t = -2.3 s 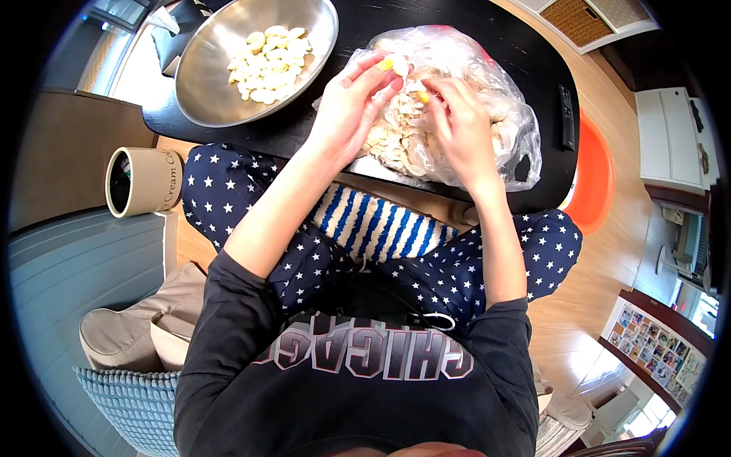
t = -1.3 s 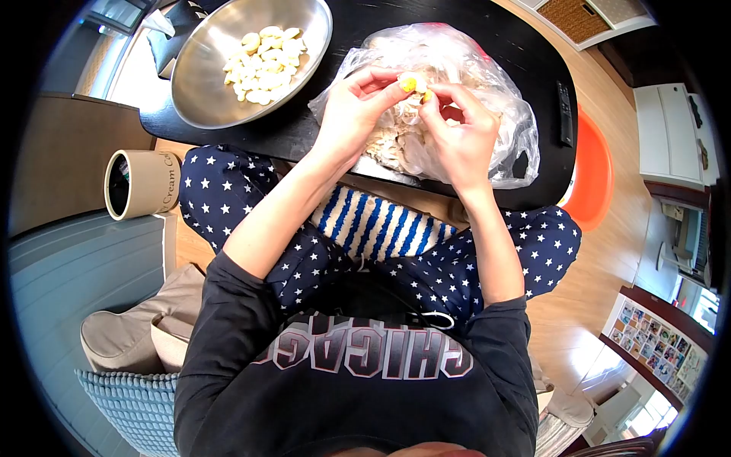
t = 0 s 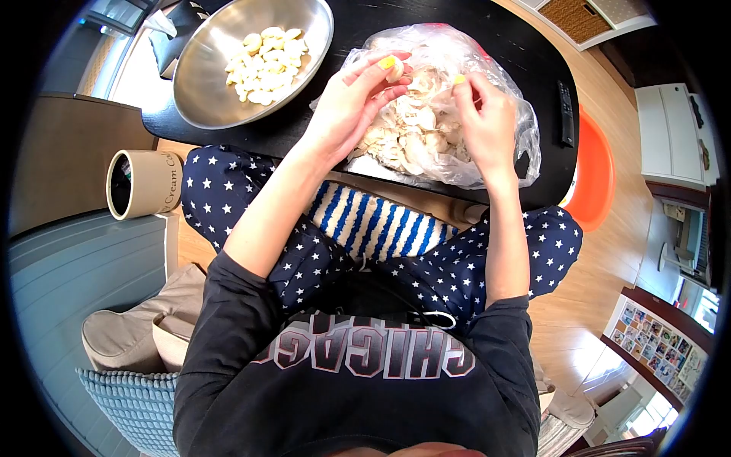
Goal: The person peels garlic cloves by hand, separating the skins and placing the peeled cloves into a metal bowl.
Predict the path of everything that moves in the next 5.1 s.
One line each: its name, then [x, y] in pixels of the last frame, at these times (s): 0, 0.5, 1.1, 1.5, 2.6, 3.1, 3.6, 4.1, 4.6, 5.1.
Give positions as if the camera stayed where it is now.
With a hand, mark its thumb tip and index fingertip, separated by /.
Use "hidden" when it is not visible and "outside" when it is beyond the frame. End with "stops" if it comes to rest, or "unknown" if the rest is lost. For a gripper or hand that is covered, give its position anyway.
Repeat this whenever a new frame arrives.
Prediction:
garlic clove: [394, 70] [411, 86] [391, 66] [400, 81] [406, 93] [405, 86] [409, 75] [418, 82] [423, 86] [406, 70]
left hand: [384, 64]/[403, 57] [399, 80]/[414, 73] [375, 61]/[391, 56] [383, 73]/[393, 70] [394, 82]/[409, 85] [391, 75]/[405, 75] [395, 74]/[407, 65] [405, 88]/[413, 72] [408, 94]/[418, 78] [393, 72]/[398, 57]
right hand: [456, 89]/[460, 92] [424, 98]/[422, 81] [443, 97]/[440, 95] [421, 103]/[419, 87] [422, 117]/[411, 100] [418, 104]/[420, 93] [443, 90]/[441, 83] [427, 92]/[427, 78] [429, 92]/[432, 84] [445, 86]/[445, 73]

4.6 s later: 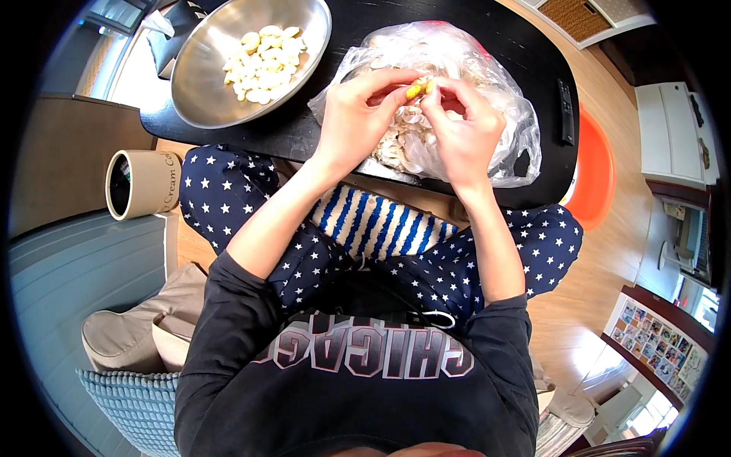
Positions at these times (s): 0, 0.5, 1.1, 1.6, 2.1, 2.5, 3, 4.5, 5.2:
garlic clove: [421, 85] [404, 69] [407, 75] [409, 79] stops
left hand: [407, 92]/[417, 76] [391, 71]/[397, 56] [396, 75]/[399, 64] [403, 82]/[405, 67] [402, 83]/[404, 67] [402, 84]/[404, 69] [402, 86]/[405, 74] [404, 84]/[407, 69] [405, 84]/[407, 68]
right hand: [428, 91]/[431, 83] [444, 84]/[444, 72] [440, 85]/[437, 81] [422, 94]/[421, 84] [419, 97]/[421, 86] [421, 98]/[424, 89] [423, 99]/[425, 91] [428, 91]/[429, 82] [433, 88]/[429, 79]

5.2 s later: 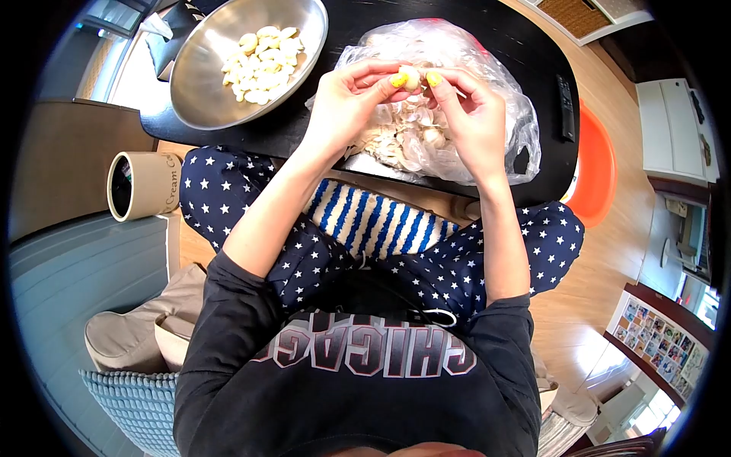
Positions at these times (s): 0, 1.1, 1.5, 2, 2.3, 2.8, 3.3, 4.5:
garlic clove: [410, 78] [412, 77] [409, 74] [414, 86] [414, 88] [419, 82] [401, 65] [417, 86]
left hand: [401, 82]/[403, 66] [402, 82]/[404, 62] [399, 77]/[406, 62] [406, 96]/[410, 78] [400, 95]/[405, 79] [406, 89]/[405, 77] [388, 68]/[399, 54] [403, 87]/[412, 75]
right hand: [428, 85]/[425, 77] [428, 84]/[428, 75] [444, 77]/[441, 70] [428, 90]/[426, 79] [422, 94]/[425, 83] [429, 86]/[434, 78] [435, 85]/[439, 86] [426, 90]/[425, 82]

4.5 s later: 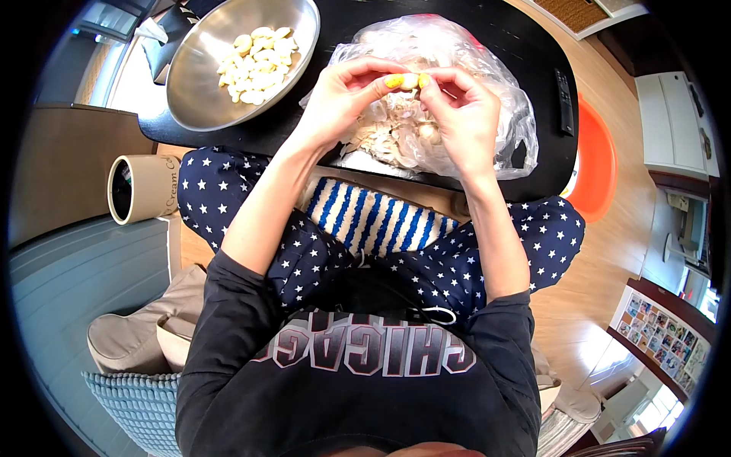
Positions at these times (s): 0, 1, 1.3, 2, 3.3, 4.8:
garlic clove: [409, 81] [399, 67] [389, 64] [398, 78] [401, 76] [392, 68]
left hand: [395, 83]/[405, 71] [380, 63]/[403, 54] [365, 59]/[393, 61] [382, 71]/[398, 71] [387, 68]/[408, 65] [371, 61]/[395, 65]
right hand: [418, 85]/[417, 77] [448, 67]/[448, 63] [440, 79]/[443, 71] [412, 90]/[408, 73] [421, 82]/[423, 72] [433, 74]/[435, 64]

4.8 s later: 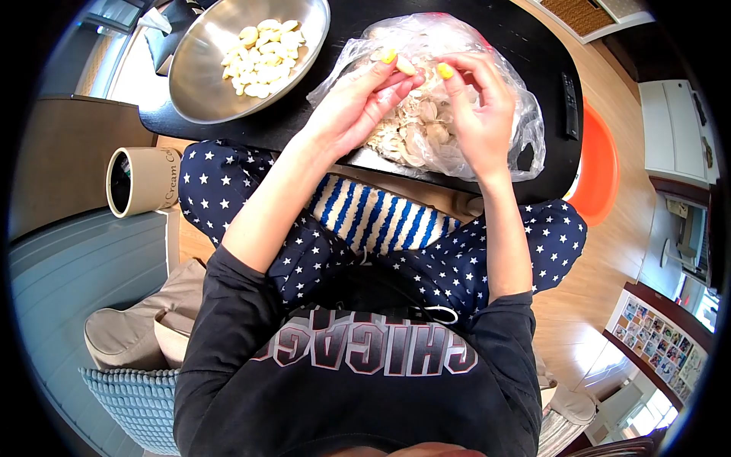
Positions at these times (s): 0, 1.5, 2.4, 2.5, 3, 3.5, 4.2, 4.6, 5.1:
garlic clove: [404, 65] [412, 76] [411, 70] [409, 70] [406, 74] [414, 76] [384, 43] [248, 18] hidden
left hand: [384, 57]/[408, 62] [396, 67]/[414, 68] [391, 59]/[420, 68] [391, 63]/[415, 69] [392, 68]/[408, 66] [398, 69]/[415, 67] [377, 46]/[393, 39] [260, 24]/[245, 13] [405, 87]/[410, 75]
right hand: [446, 74]/[450, 63] [426, 84]/[426, 74] [436, 82]/[434, 68] [431, 87]/[431, 73] [425, 93]/[424, 78] [432, 89]/[435, 77] [467, 73]/[470, 70] [446, 87]/[444, 77] [463, 82]/[460, 73]

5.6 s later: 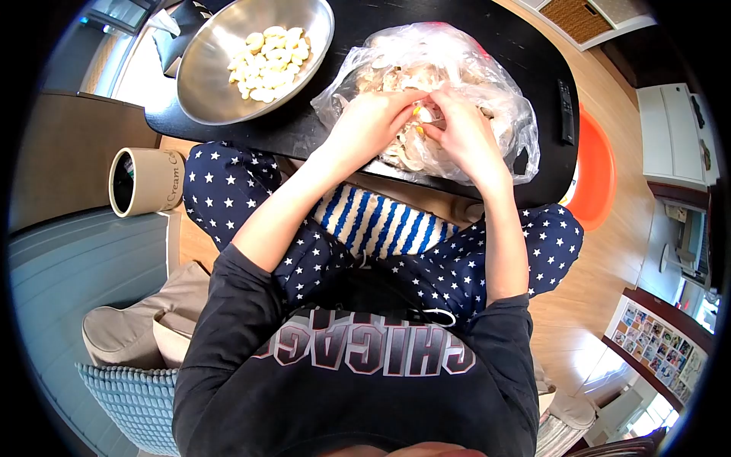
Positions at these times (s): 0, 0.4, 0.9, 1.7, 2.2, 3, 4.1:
garlic clove: [425, 114] [429, 105] [426, 87] [418, 85] [436, 93] [423, 75] [421, 78]
left hand: [414, 111]/[423, 95] [422, 118]/[429, 97] [420, 100]/[422, 92] [412, 85]/[420, 86] [427, 96]/[430, 90] [413, 88]/[414, 68] [417, 83]/[428, 72]
right hand: [428, 124]/[431, 106] [433, 109]/[436, 101] [431, 90]/[438, 72] [426, 93]/[420, 77] [461, 76]/[445, 83] [439, 80]/[436, 69] [434, 84]/[435, 67]

